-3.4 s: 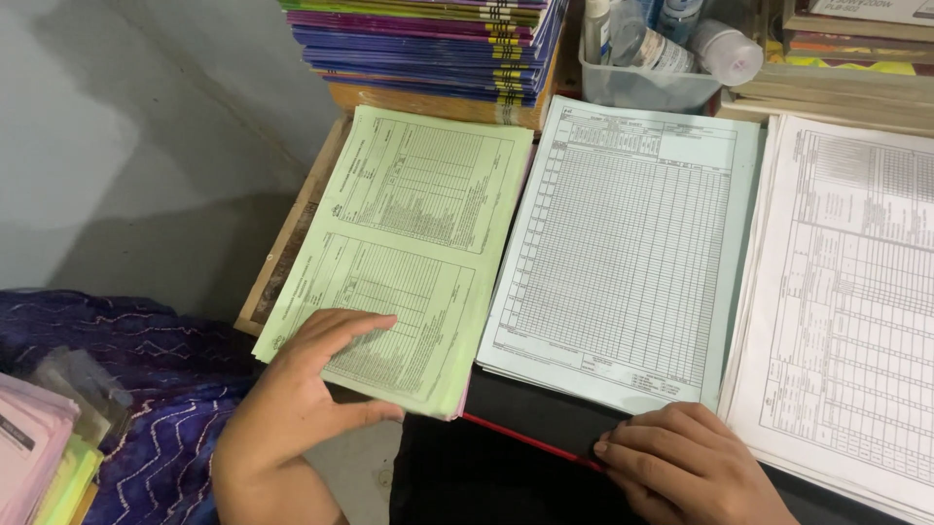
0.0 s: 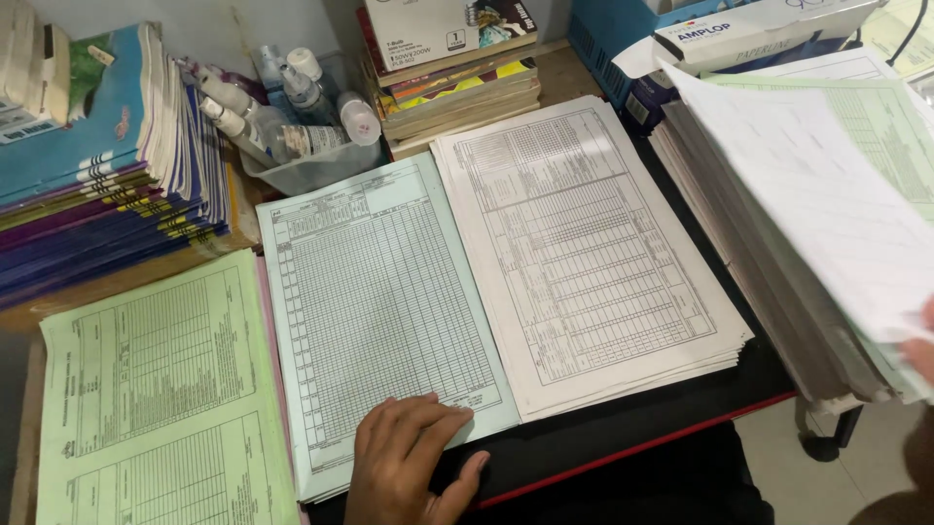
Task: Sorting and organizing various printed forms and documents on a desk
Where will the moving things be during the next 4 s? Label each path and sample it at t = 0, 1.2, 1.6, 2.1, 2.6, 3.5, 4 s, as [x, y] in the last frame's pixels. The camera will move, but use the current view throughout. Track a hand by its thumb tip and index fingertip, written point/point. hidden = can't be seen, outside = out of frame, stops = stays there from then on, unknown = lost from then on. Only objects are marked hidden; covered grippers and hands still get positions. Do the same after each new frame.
white calendar-grid sheet: hidden [526, 224] [467, 295] [591, 271] [532, 244] [551, 237] [558, 237]
pale blue dark-grid form: hidden [547, 345] [568, 295] [436, 348] [347, 335] [374, 346] [382, 343]
left hand: [484, 452]/[468, 417] [484, 455]/[467, 419] [460, 462]/[478, 441] [417, 520]/[352, 470] [352, 453]/[303, 453] [327, 485]/[317, 471] [424, 442]/[412, 429]

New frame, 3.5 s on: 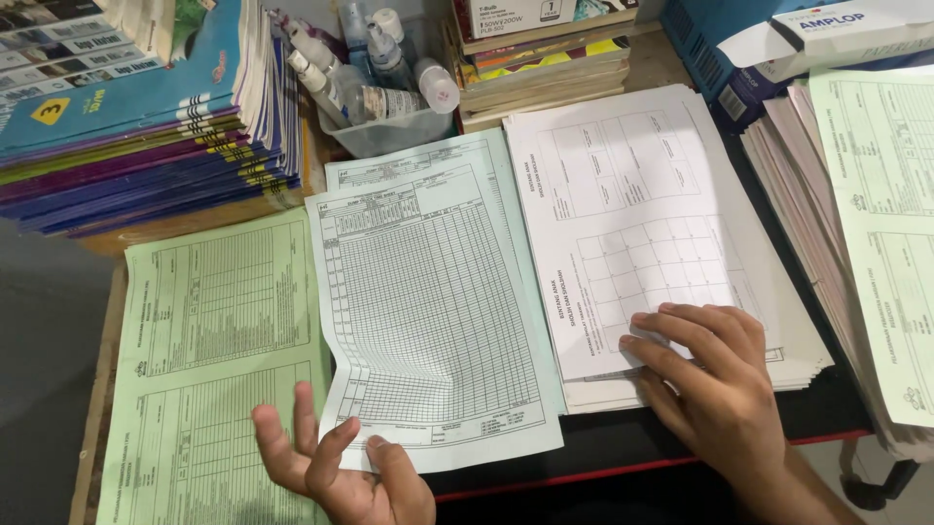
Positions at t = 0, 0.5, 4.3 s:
pale blue dark-grid form: [430, 316] [438, 315] [429, 286]
green checklist form: [887, 226] [887, 226] [823, 247]
left hand: [372, 444]/[367, 428] [468, 418]/[458, 404] [482, 427]/[457, 398]
right hand: [635, 357]/[630, 345] [638, 357]/[628, 344] [847, 364]/[829, 369]

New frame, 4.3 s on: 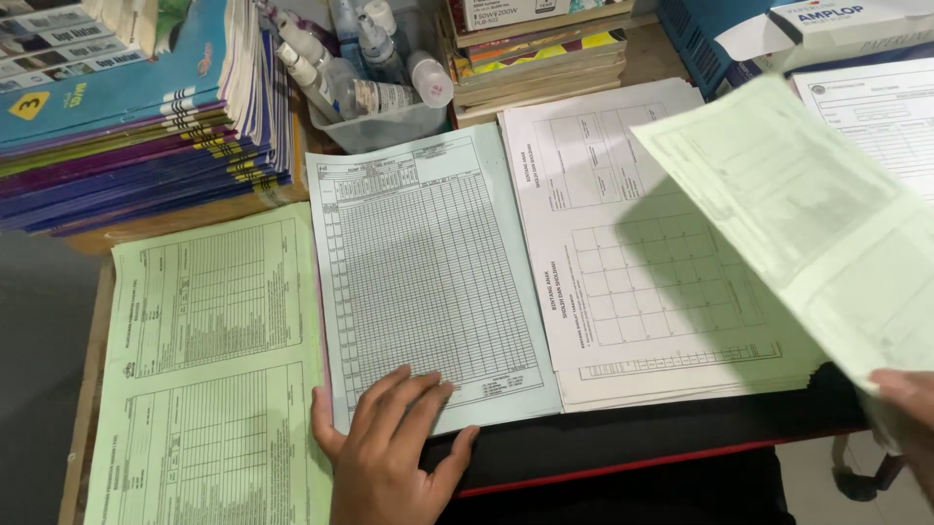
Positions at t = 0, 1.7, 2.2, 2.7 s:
green checklist form: [817, 241] [95, 434] [183, 385] [206, 379]
left hand: [476, 424]/[451, 395] outside/[153, 518] outside/[258, 492] outside/[264, 471]
right hand: [840, 357]/[822, 362] [771, 333]/[756, 321] [721, 369]/[735, 308] [712, 374]/[712, 349]

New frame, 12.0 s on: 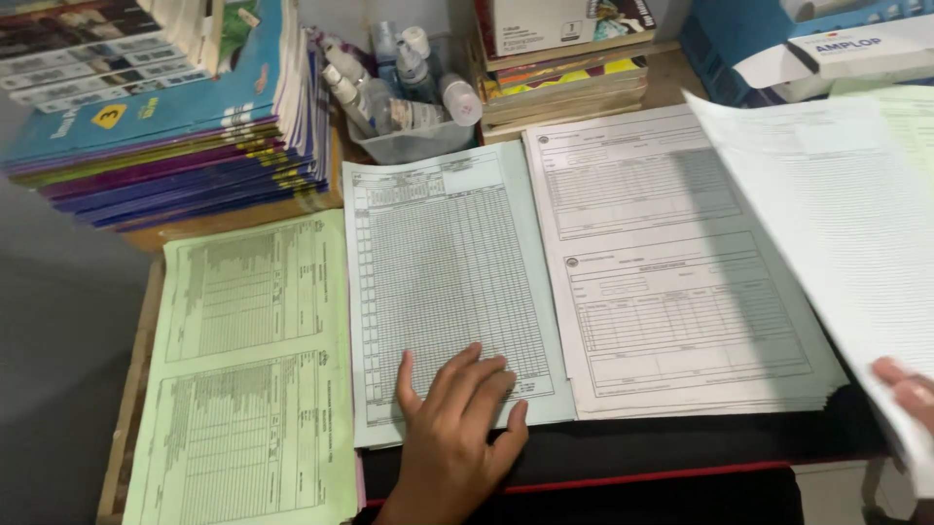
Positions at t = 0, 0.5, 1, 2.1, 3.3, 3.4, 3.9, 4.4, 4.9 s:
pale blue faint-grid form: hidden [483, 343] [408, 338] [385, 335] [404, 316] [405, 315] [395, 295] [418, 273] [418, 273]
left hand: [521, 402]/[509, 383] [473, 452]/[467, 426] [372, 504]/[292, 423] [419, 458]/[377, 439] [484, 472]/[422, 401] [483, 467]/[425, 399] [453, 430]/[450, 403] [467, 437]/[464, 410] [484, 437]/[472, 406]

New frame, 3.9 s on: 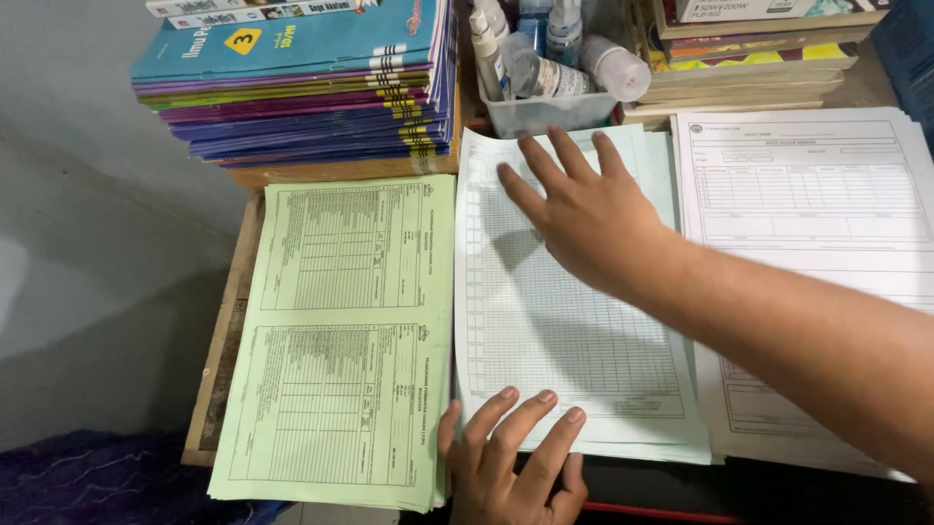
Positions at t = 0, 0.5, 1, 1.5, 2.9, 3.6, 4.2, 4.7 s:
pale blue faint-grid form: [569, 299] [625, 283] stops
green receipt form: outside outside outside outside [543, 419] [327, 342] [338, 334] [344, 345]
left hand: [577, 446]/[585, 419] [596, 458]/[592, 427] [609, 459]/[598, 423] [609, 455]/[597, 409] outside/[483, 491] [239, 412]/[240, 356] [236, 397]/[248, 361] [363, 445]/[354, 430]
right hand: [545, 241]/[502, 173] [605, 431]/[573, 362] unknown

